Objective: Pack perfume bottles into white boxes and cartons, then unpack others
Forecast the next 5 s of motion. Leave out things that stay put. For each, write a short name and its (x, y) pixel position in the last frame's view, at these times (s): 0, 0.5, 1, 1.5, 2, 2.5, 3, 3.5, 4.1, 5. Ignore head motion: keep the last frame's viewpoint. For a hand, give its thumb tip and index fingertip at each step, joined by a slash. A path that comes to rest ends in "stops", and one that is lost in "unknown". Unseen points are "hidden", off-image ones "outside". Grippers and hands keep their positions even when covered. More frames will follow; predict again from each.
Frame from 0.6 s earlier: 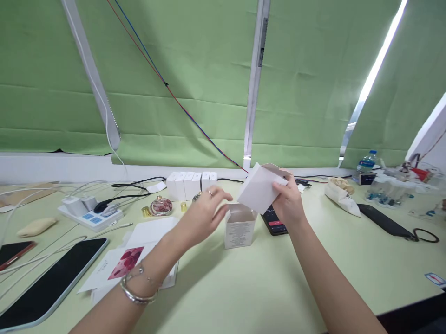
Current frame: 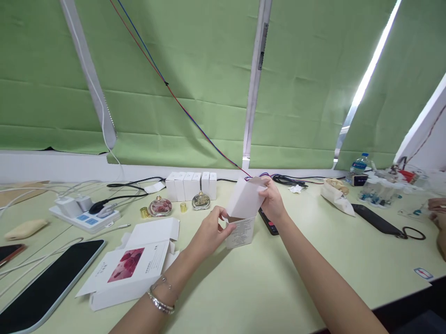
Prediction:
white folded cardboard insert: (247, 198) (238, 205) (220, 218) (227, 217) (228, 220) (220, 241) (224, 217) (222, 217) (238, 215) (198, 234)
white carton with yellow flower picture: (240, 231) (236, 238) hidden hidden hidden hidden hidden hidden hidden (230, 218)
left hand: (232, 224)/(226, 220) (223, 212)/(218, 202) (221, 224)/(220, 218) (223, 225)/(222, 218) (222, 227)/(222, 218) (215, 225)/(213, 209) (215, 220)/(206, 215) (211, 219)/(204, 213) (215, 232)/(222, 235) (186, 213)/(182, 202)
right hand: (261, 193)/(262, 182) (249, 191)/(254, 175) (233, 220)/(229, 217) (235, 222)/(238, 218) (235, 222)/(239, 218) (234, 221)/(232, 216) (244, 211)/(238, 211) (239, 217)/(234, 218) (250, 208)/(246, 209) (234, 234)/(232, 220)

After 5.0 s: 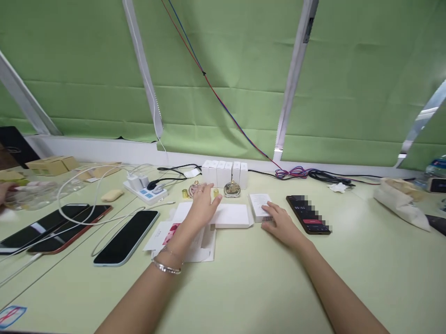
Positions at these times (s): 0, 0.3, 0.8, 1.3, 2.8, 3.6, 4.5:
white folded cardboard insert: (231, 216) (237, 213) (241, 210) (233, 204) stops
white carton with yellow flower picture: (261, 206) (269, 209) (275, 216) (269, 224) (262, 222) (269, 235) (274, 236)
left hand: (221, 195)/(216, 185) (245, 227)/(243, 210) (247, 219)/(248, 207) (261, 225)/(259, 200) (250, 210)/(259, 218) (266, 241)/(264, 228) (258, 218)/(254, 211)
right hand: (265, 222)/(262, 208) (269, 219)/(273, 216) (280, 230)/(282, 214) (278, 212)/(268, 224) (269, 234)/(268, 205) (264, 215)/(263, 221) (272, 210)/(272, 204)

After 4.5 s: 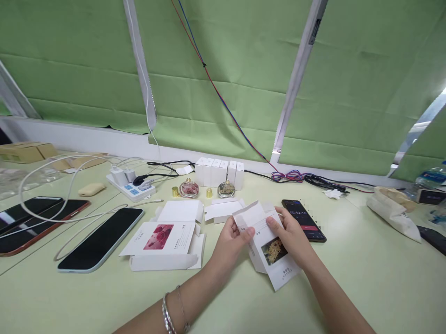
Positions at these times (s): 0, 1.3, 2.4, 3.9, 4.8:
white folded cardboard insert: (223, 211) (223, 211) (223, 211) (247, 207) (253, 205)
white carton with yellow flower picture: (269, 246) (271, 285) (244, 243) (250, 249) (250, 249)
left hand: (253, 224)/(249, 217) (273, 291)/(268, 253) (242, 252)/(236, 229) (237, 220)/(225, 203) (238, 220)/(234, 207)
right hand: (269, 216)/(268, 209) (293, 270)/(293, 257) (255, 255)/(249, 233) (261, 222)/(256, 227) (268, 221)/(266, 230)

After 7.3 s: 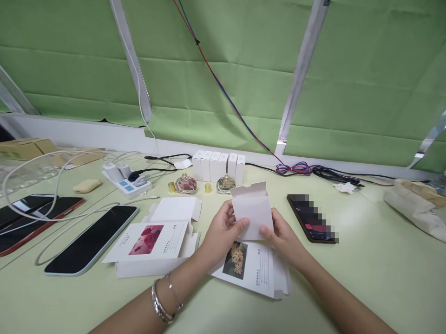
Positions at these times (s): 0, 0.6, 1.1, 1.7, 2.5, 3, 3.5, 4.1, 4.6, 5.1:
white folded cardboard insert: (252, 212) (250, 212) (261, 200) (246, 201) (221, 204) stops
white carton with yellow flower picture: (247, 266) (247, 266) (247, 266) (247, 266) (241, 276) (224, 270) (215, 268) (226, 251) stops
black smartphone showing a timer: (311, 218) (311, 218) (311, 218) (311, 218) (311, 218) (311, 218) (311, 218) (303, 213) (344, 223) (371, 226)
white perfume carton with printed text: (197, 164) (197, 164) (197, 164) (197, 164) (197, 164) (197, 164) (197, 164) (197, 164) (198, 162) (240, 162)
left hand: (249, 217)/(245, 206) (247, 216)/(243, 200) (243, 210)/(240, 199) (241, 209)/(238, 200) (230, 216)/(233, 210) (240, 237)/(234, 218) (238, 226)/(233, 209) (208, 154)/(208, 139) (202, 162)/(206, 149) (264, 179)/(263, 139)
right hand: (258, 227)/(258, 218) (266, 216)/(256, 213) (273, 210)/(265, 207) (268, 211)/(266, 209) (267, 316)/(243, 254) (235, 298)/(225, 256) (230, 291)/(222, 254) (298, 220)/(313, 204) (339, 230)/(352, 213) (284, 228)/(292, 192)

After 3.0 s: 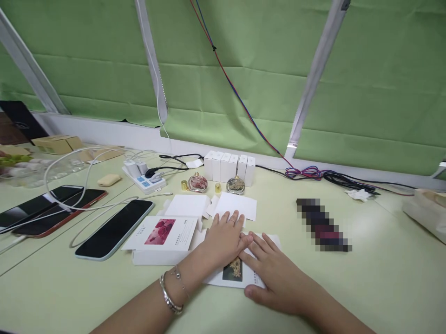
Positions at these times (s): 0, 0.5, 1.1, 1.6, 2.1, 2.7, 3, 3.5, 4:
white carton with yellow flower picture: (237, 264) (229, 262) (239, 247) stops
black smartphone showing a timer: (323, 225) (323, 225) (313, 217) (357, 230) (388, 234) (388, 234) (368, 232) (323, 201) hidden
white perfume carton with printed text: (208, 165) (208, 165) (208, 165) (210, 161) (257, 162) (303, 240) (300, 234) (297, 232) (295, 230)
left hand: (250, 236)/(244, 218) (248, 225)/(243, 209) (220, 154)/(220, 140) (213, 162)/(217, 149) (277, 180)/(276, 142) (305, 215)/(299, 221) (292, 201)/(292, 206) (285, 202)/(288, 205) (283, 205)/(290, 200)
right hand: (245, 294)/(235, 254) (241, 286)/(233, 251) (308, 224)/(324, 209) (352, 237)/(366, 220) (295, 230)/(303, 195) (310, 262)/(284, 226) (347, 234)/(353, 213) (328, 215)/(330, 198) unknown

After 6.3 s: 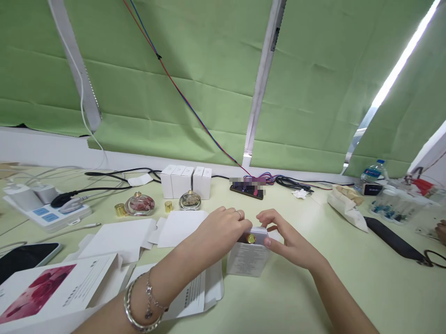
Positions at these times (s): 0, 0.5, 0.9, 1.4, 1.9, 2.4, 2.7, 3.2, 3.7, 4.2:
white perfume carton with printed text: (249, 252) (261, 248) (266, 248) (288, 233) (298, 213) stops
white folded cardboard insert: hidden hidden (262, 218) (257, 203) (249, 243) (267, 240) (294, 228) (276, 238) (275, 239) (255, 235)
pink perfume bottle with gold cap: (251, 241) (251, 232) (251, 225) (247, 189) (242, 234) (253, 229) (243, 254) (231, 199) hidden hidden
left hand: (238, 227)/(246, 236) (248, 234)/(250, 239) (246, 227)/(255, 232) (247, 191)/(251, 187) (245, 236)/(249, 227) (248, 225)/(255, 219) (239, 244)/(245, 239) (236, 194)/(234, 193) (255, 218)/(259, 196) (236, 217)/(241, 205)
right hand: (264, 239)/(260, 225) (258, 258)/(259, 227) (257, 256)/(258, 220) (280, 234)/(282, 209) (292, 222)/(318, 209) (260, 256)/(278, 218) (278, 236)/(310, 214) (265, 248)/(290, 220) (264, 252)/(286, 221) (293, 235)/(275, 228)

